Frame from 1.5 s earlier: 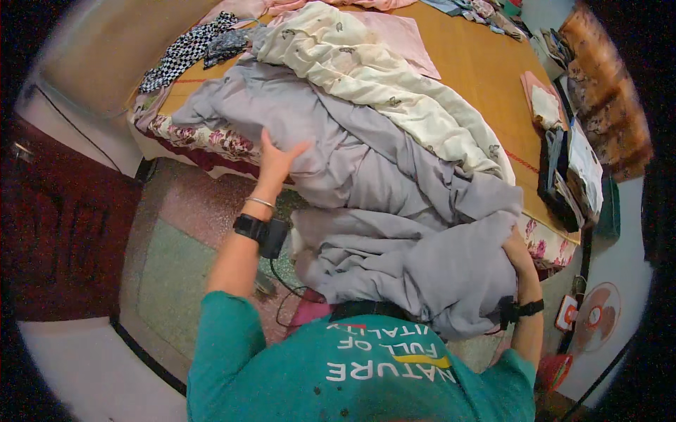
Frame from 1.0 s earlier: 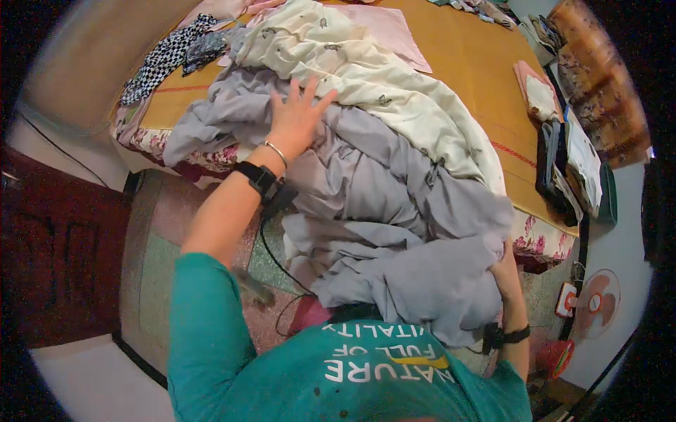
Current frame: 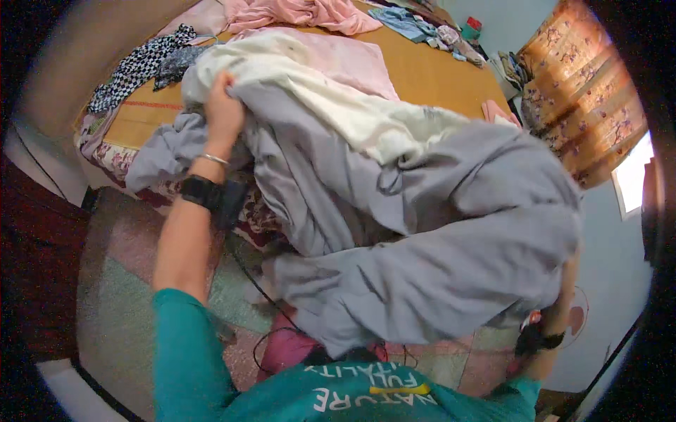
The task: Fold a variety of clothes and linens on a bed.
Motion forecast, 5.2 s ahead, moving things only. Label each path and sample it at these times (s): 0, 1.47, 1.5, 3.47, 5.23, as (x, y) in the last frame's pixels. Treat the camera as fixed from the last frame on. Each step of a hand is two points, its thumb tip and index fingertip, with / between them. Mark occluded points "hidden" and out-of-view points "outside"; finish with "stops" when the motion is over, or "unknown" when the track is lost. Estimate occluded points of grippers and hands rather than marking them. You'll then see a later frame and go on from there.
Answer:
grey and cream butterfly-print duvet cover: (375, 190) (339, 154) (346, 156) (420, 84) (341, 153)
left hand: (234, 90)/(233, 81) (317, 254)/(304, 223) (332, 263)/(325, 235) (142, 9)/outside (138, 139)/(145, 140)
right hand: (556, 247)/(553, 232) (445, 260)/(444, 248) (465, 263)/(460, 250) (591, 204)/(589, 191) (453, 206)/(471, 175)

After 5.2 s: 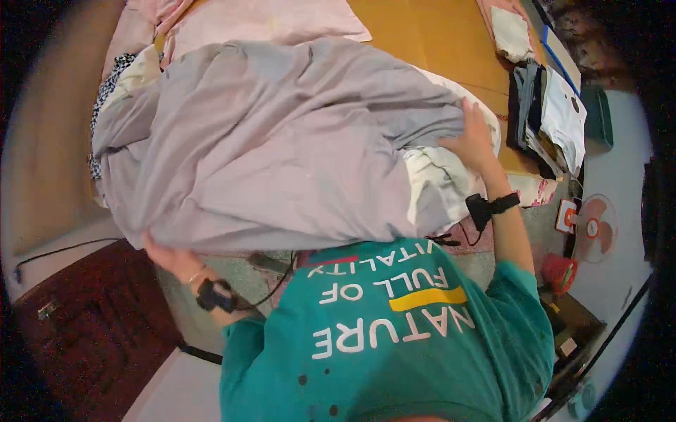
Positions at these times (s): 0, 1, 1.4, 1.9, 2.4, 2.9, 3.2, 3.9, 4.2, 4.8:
grey and cream butterfly-print duvet cover: (296, 148) (303, 132) (306, 138) (293, 145) (263, 157) (238, 144) (278, 119) (304, 126) (306, 123) (239, 26)
left hand: (150, 223)/(153, 210) (230, 140)/(205, 120) (227, 153)/(199, 129) (201, 117)/(167, 110) (280, 128)/(283, 114) (383, 127)/(388, 113) (181, 169)/(177, 164) (175, 136)/(148, 159) (182, 143)/(179, 147) unknown
right hand: (444, 135)/(460, 99) (569, 53)/(564, 35) (491, 31)/(475, 18) (468, 114)/(463, 104) (430, 129)/(432, 94) (368, 130)/(361, 106) (472, 78)/(462, 61) (569, 177)/(573, 162) (546, 169)/(554, 150) unknown

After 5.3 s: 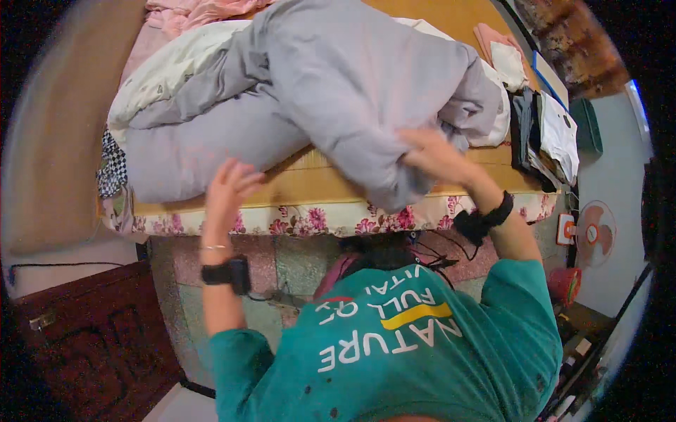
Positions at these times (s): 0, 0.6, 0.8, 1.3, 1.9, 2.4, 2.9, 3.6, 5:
grey and cream butterfly-print duvet cover: (312, 90) (348, 122) (355, 124) (388, 111) (391, 135) (357, 136) (332, 143) (300, 184) (357, 184)
left hand: (234, 165)/(236, 154) (225, 177)/(236, 157) (186, 207)/(196, 166) (173, 258)/(153, 231) (334, 215)/(326, 203) (242, 189)/(248, 187) (198, 173)/(189, 156) (159, 244)/(158, 242) (190, 266)/(189, 264)
right hand: (406, 158)/(394, 136) (460, 139)/(469, 130) (461, 129)/(466, 124) (572, 42)/(565, 40) (517, 166)/(525, 164) (430, 238)/(420, 203) (468, 176)/(461, 165) (431, 210)/(423, 200) (524, 202)/(518, 191)

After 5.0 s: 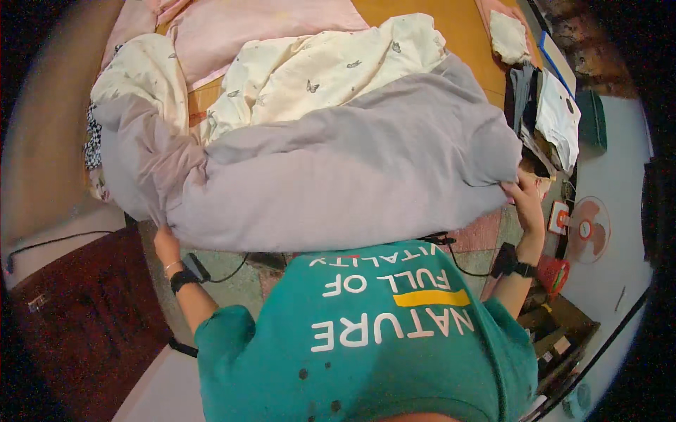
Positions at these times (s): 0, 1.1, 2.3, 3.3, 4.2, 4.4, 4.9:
grey and cream butterfly-print duvet cover: (312, 148) (323, 142) (324, 157) (296, 141) (274, 149) stops
pink pillowcase: (259, 23) (259, 23) (259, 23) (259, 23) (263, 24) (262, 23) (323, 52)
left hand: (167, 229)/(166, 228) (307, 170)/(305, 137) (204, 186)/(197, 187) (262, 132)/(251, 122) (278, 142)/(263, 135) (275, 142)/(260, 134) (269, 139)/(256, 132)
right hand: (509, 182)/(504, 169) (448, 104)/(444, 84) (518, 228)/(521, 228) (451, 70)/(452, 58) (334, 28)/(332, 33) (338, 18)/(330, 21) (458, 48)/(442, 36)

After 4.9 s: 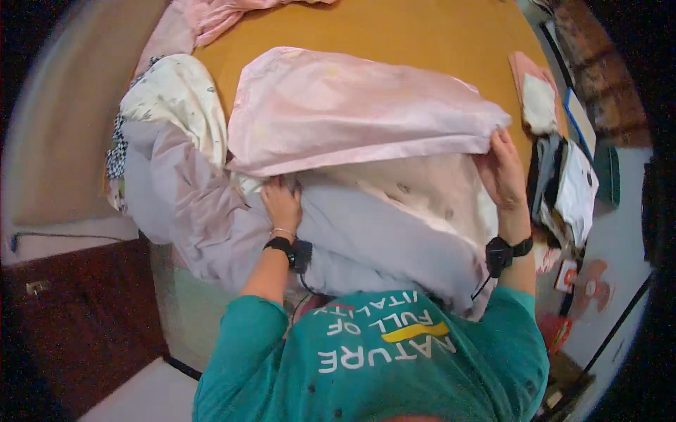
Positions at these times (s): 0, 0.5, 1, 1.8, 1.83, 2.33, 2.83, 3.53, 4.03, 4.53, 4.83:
grey and cream butterfly-print duvet cover: (312, 211) (312, 211) (312, 211) (312, 211) (312, 211) (312, 211) (312, 211) (262, 219) (364, 31) (354, 90) (352, 79)
pink pillowcase: (359, 111) (388, 149) (388, 141) (450, 187) (457, 193) (456, 220) (330, 95) (318, 105) hidden hidden hidden
left hand: (297, 189)/(284, 180) (249, 175)/(251, 162) (297, 139)/(284, 146) (335, 200)/(346, 188) (344, 207)/(355, 194) (341, 234)/(357, 235) (205, 170)/(190, 157) (181, 192)/(177, 193) (495, 50)/(496, 37) (378, 192)/(397, 170) (370, 153)/(385, 139)
right hand: (493, 132)/(479, 115) (497, 213)/(484, 200) (484, 173)/(480, 162) (569, 207)/(553, 190) (571, 215)/(557, 198) (584, 230)/(578, 213) (507, 114)/(493, 102) (441, 255)/(436, 239) (488, 114)/(483, 106) (421, 192)/(421, 177) (384, 188)/(384, 169)

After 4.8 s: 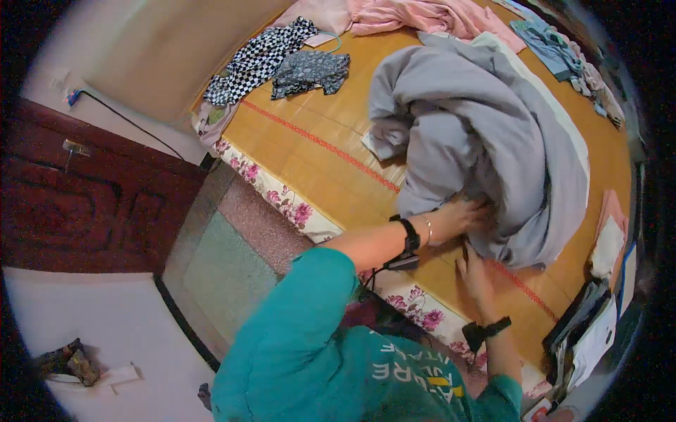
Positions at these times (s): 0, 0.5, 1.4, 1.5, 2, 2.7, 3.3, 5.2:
grey and cream butterfly-print duvet cover: (481, 148) (497, 72) stops
black and white checkered garment: (257, 61) (257, 61) (257, 61) (257, 61) (255, 66) (300, 98) (405, 145) (398, 166)
grey floral patterned garment: (311, 74) (311, 74) (311, 74) (311, 74) (311, 74) (347, 73) (362, 68) hidden
mauve bra with green mesh pads: (214, 120) (214, 120) (214, 120) (214, 120) (214, 122) (292, 153) (388, 219) (388, 219)
left hand: (466, 227)/(484, 221) (451, 91)/(455, 74) (279, 117)/(266, 108) (266, 110)/(252, 101) (247, 102)/(241, 97) (369, 128)/(369, 126) (347, 121)/(346, 108) (342, 118)/(352, 97)
right hand: (457, 261)/(465, 245) (452, 219)/(462, 197) (355, 193)/(356, 169) (355, 195)/(358, 171) (356, 206)/(359, 182) (354, 198)/(358, 174) (362, 203)/(366, 184) (477, 310)/(490, 295)

